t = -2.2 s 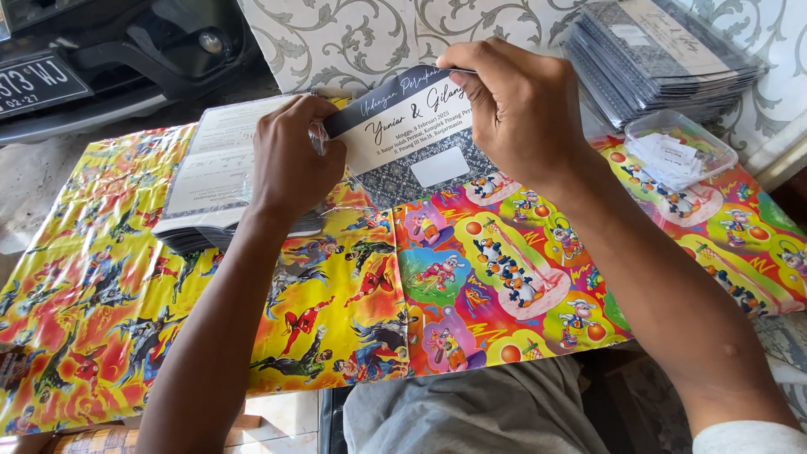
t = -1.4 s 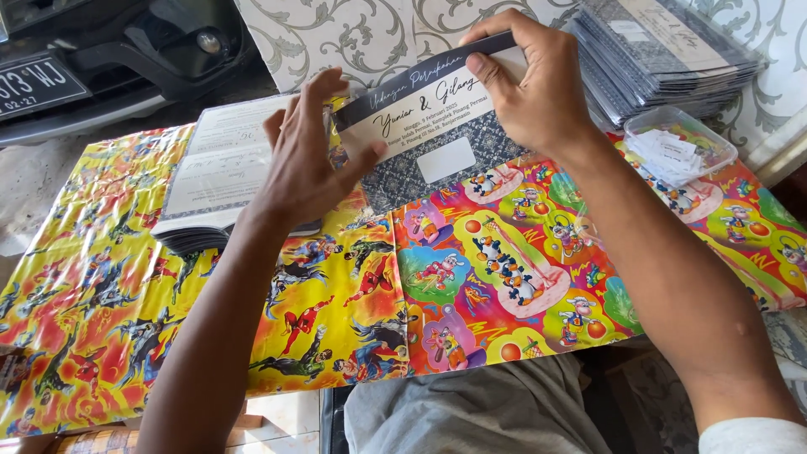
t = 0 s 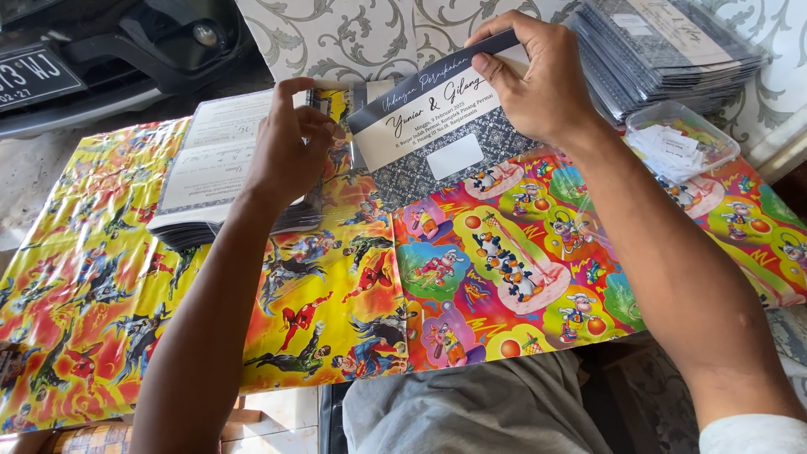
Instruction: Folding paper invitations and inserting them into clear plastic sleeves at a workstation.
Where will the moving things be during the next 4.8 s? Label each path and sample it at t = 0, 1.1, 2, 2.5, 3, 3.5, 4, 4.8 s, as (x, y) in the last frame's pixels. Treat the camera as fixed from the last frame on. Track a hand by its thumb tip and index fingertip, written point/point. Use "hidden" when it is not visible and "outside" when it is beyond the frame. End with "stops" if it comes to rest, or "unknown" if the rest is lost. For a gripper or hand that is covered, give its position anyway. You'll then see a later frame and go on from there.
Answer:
navy and cream folded invitation: (445, 122) (443, 124) (442, 129) (449, 121) (447, 121) (431, 128) (402, 132) (375, 147)
clear plastic sleeve: (340, 158) (342, 173) (358, 174) (356, 169) (357, 169) (354, 168) (347, 166) (339, 166)
left hand: (326, 128)/(318, 90) (413, 182)/(358, 85) (423, 227)/(378, 93) (405, 228)/(370, 93) (417, 235)/(368, 88) (410, 222)/(371, 90) (408, 215)/(364, 84) (410, 209)/(359, 81)
right hand: (474, 59)/(472, 41) (471, 64)/(471, 49) (468, 66)/(467, 54) (478, 61)/(476, 48) (477, 59)/(474, 45) (474, 76)/(494, 28) (455, 73)/(459, 47) (436, 98)/(435, 96)

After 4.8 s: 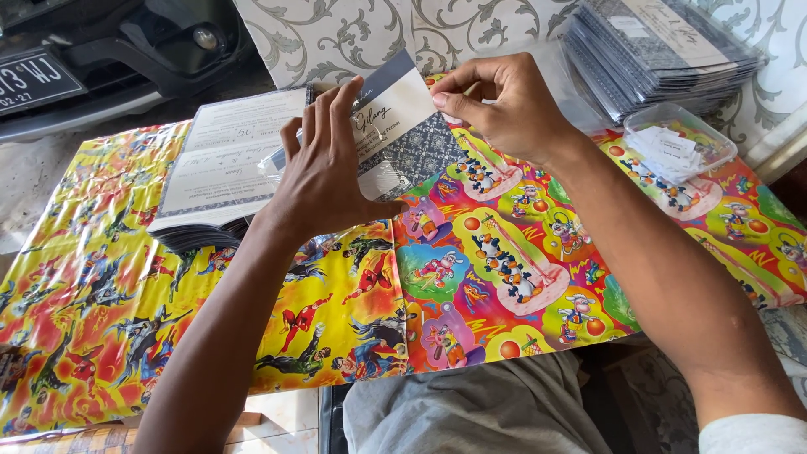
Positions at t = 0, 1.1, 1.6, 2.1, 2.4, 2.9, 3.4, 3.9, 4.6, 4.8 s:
navy and cream folded invitation: (373, 149) (342, 172) (334, 191) (339, 198) (339, 199) (333, 191) (326, 182) (325, 182) (354, 203) (386, 213)
clear plastic sleeve: (338, 168) (329, 177) (331, 191) (339, 198) (339, 199) (333, 191) (326, 182) (325, 182) (354, 203) (386, 211)
left hand: (409, 210)/(357, 83) (420, 219)/(376, 90) (417, 239)/(398, 108) (420, 250)/(411, 119) (419, 245)/(407, 121) (414, 231)/(392, 107) (413, 222)/(382, 100) (410, 217)/(374, 94) (386, 138)/(327, 75) (360, 122)/(320, 83)
right hand: (434, 100)/(433, 99) (418, 148)/(397, 138) (426, 127)/(408, 125) (418, 139)/(413, 127) (424, 132)/(418, 130) (415, 165)/(410, 145) (418, 177)/(419, 132) (432, 171)/(423, 132) (430, 156)/(419, 109) (440, 135)/(430, 95)

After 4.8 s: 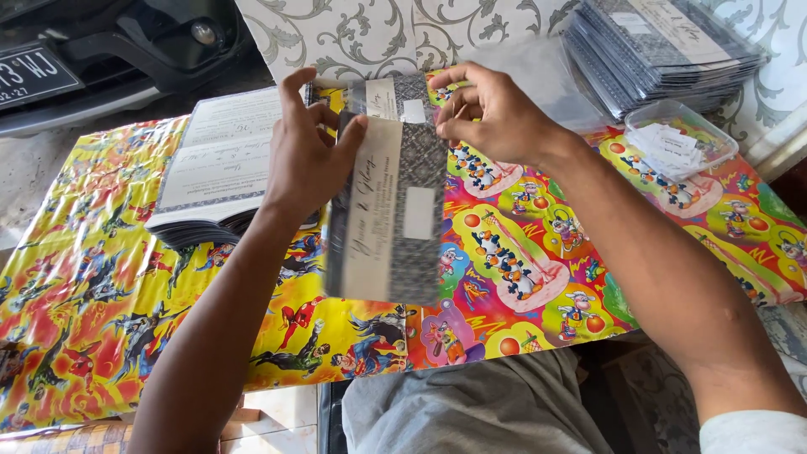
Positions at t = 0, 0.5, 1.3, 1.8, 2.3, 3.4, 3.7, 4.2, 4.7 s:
navy and cream folded invitation: (386, 209) (423, 217) (430, 224) (431, 224) (434, 220) (438, 222) (433, 213) (377, 135) (360, 142)
clear plastic sleeve: (386, 207) (423, 215) (429, 221) (431, 221) (434, 217) (438, 220) (433, 211) (377, 132) (360, 140)
small white paper slip: hidden hidden (667, 143) (650, 38) (441, 105) (433, 158) (430, 155) (371, 126) (362, 182)
left hand: (360, 117)/(320, 77) (371, 133)/(349, 107) (386, 162)/(379, 144) (385, 158)/(381, 147) (381, 145)/(378, 145) (392, 137)/(385, 140) (384, 128)/(379, 132) (313, 66)/(308, 71) (309, 60)/(295, 40)
right hand: (440, 130)/(431, 90) (532, 63)/(534, 63) (655, 148)/(667, 130) (653, 32)/(660, 21) (449, 108)/(449, 92) (428, 136)/(435, 135) (434, 121)/(429, 96) (430, 129)/(422, 83) (423, 137)/(420, 148)

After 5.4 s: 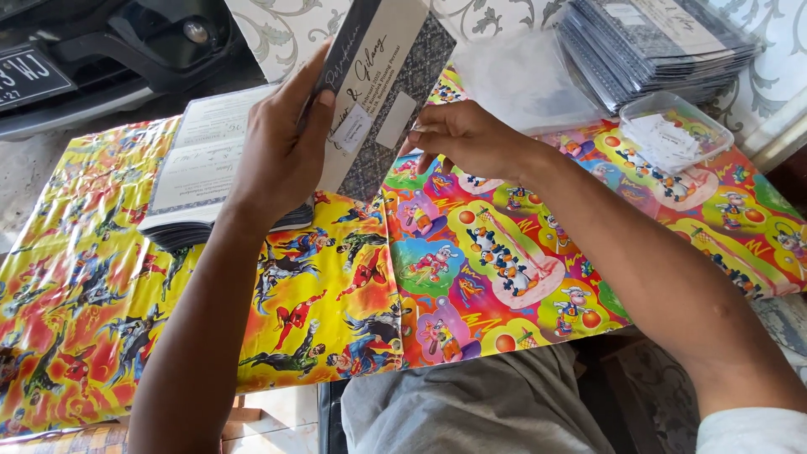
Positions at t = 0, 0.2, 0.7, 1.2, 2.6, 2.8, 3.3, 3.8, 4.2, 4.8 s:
navy and cream folded invitation: (372, 101) (378, 101) (384, 122) (445, 194) (439, 224) (439, 223) (438, 225) (437, 225) (433, 227) (430, 229)
clear plastic sleeve: (372, 101) (378, 101) (384, 122) (445, 191) (439, 224) (439, 223) (438, 225) (437, 225) (433, 227) (430, 229)
small white paper slip: (352, 129) (356, 132) (374, 193) (489, 240) (484, 249) (484, 248) (482, 251) (482, 251) (476, 256) (472, 261)
left hand: (330, 93)/(338, 44) (333, 96)/(324, 73) (346, 101)/(335, 91) (386, 149)/(351, 93) (378, 171)/(385, 167) (377, 170)/(383, 169) (378, 172)/(383, 171) (374, 174)/(381, 171) (366, 173)/(383, 174) (363, 182)/(380, 182)
right hand: (411, 138)/(413, 151) (422, 108)/(437, 92) (458, 59)/(451, 57) (442, 105)/(439, 96) (448, 155)/(443, 158) (448, 155)/(442, 160) (450, 155)/(442, 164) (450, 152)/(444, 159) (450, 154)/(444, 163) (452, 155)/(457, 170)

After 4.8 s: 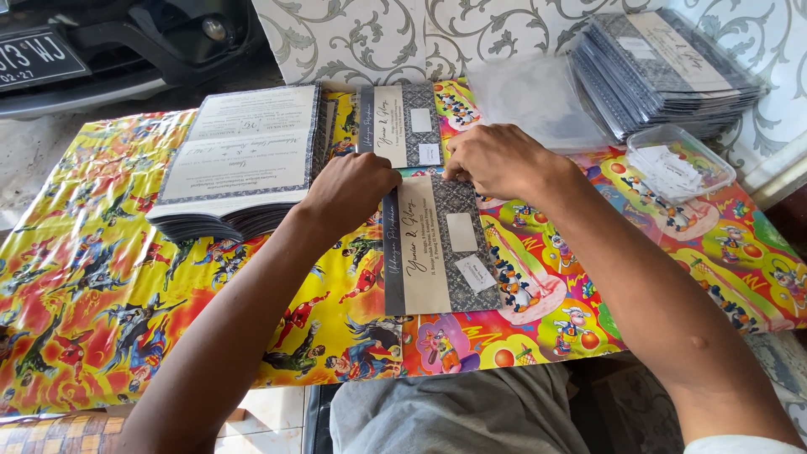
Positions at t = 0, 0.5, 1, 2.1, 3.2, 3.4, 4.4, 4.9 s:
left hand: (374, 188)/(390, 190) (381, 191)/(393, 193) (379, 194)/(387, 199) (374, 203)/(393, 202) stops
right hand: (464, 169)/(467, 184) (469, 170)/(478, 187) (475, 190)/(475, 190) (413, 168)/(431, 163) (401, 178)/(419, 169) (405, 178)/(423, 170) (453, 179)/(475, 163) (482, 172)/(497, 163)

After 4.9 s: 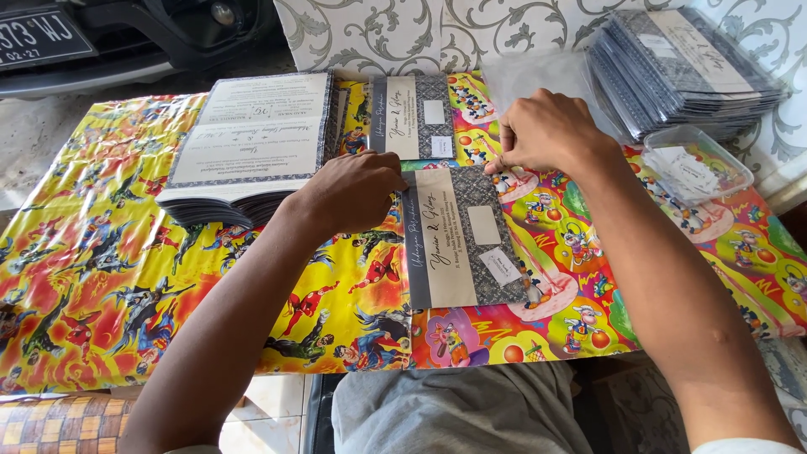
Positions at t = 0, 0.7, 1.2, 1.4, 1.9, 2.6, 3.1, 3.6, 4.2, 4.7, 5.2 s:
navy and cream folded invitation: (459, 233) (457, 234) (457, 234) (458, 233) (457, 233) (458, 233) (459, 235) (467, 240) (444, 137) (421, 74) (415, 72)
clear plastic sleeve: (459, 233) (457, 234) (457, 234) (458, 233) (457, 233) (458, 233) (459, 235) (467, 240) (444, 137) (421, 74) (415, 72)
small white paper slip: (499, 266) (499, 267) (498, 266) (499, 265) (498, 266) (499, 265) (501, 267) (511, 274) (466, 200) (456, 124) (453, 124)
left hand: (386, 198)/(399, 192) (390, 198)/(402, 192) (390, 198)/(403, 192) (391, 200)/(402, 193) (392, 201)/(401, 194) (391, 210)/(404, 190) (396, 208)/(404, 189) (401, 195)/(404, 191) (407, 149)/(372, 79) (382, 98)/(356, 93) (383, 93)/(354, 80)
right hand: (496, 167)/(512, 158) (435, 175)/(411, 183) (457, 171)/(421, 189) (474, 161)/(442, 182) (513, 166)/(473, 186) (512, 180)/(511, 175) (486, 221)/(483, 164) (491, 230)/(491, 159) (475, 138)/(524, 63) (480, 107)/(479, 67) (464, 148)/(473, 93)

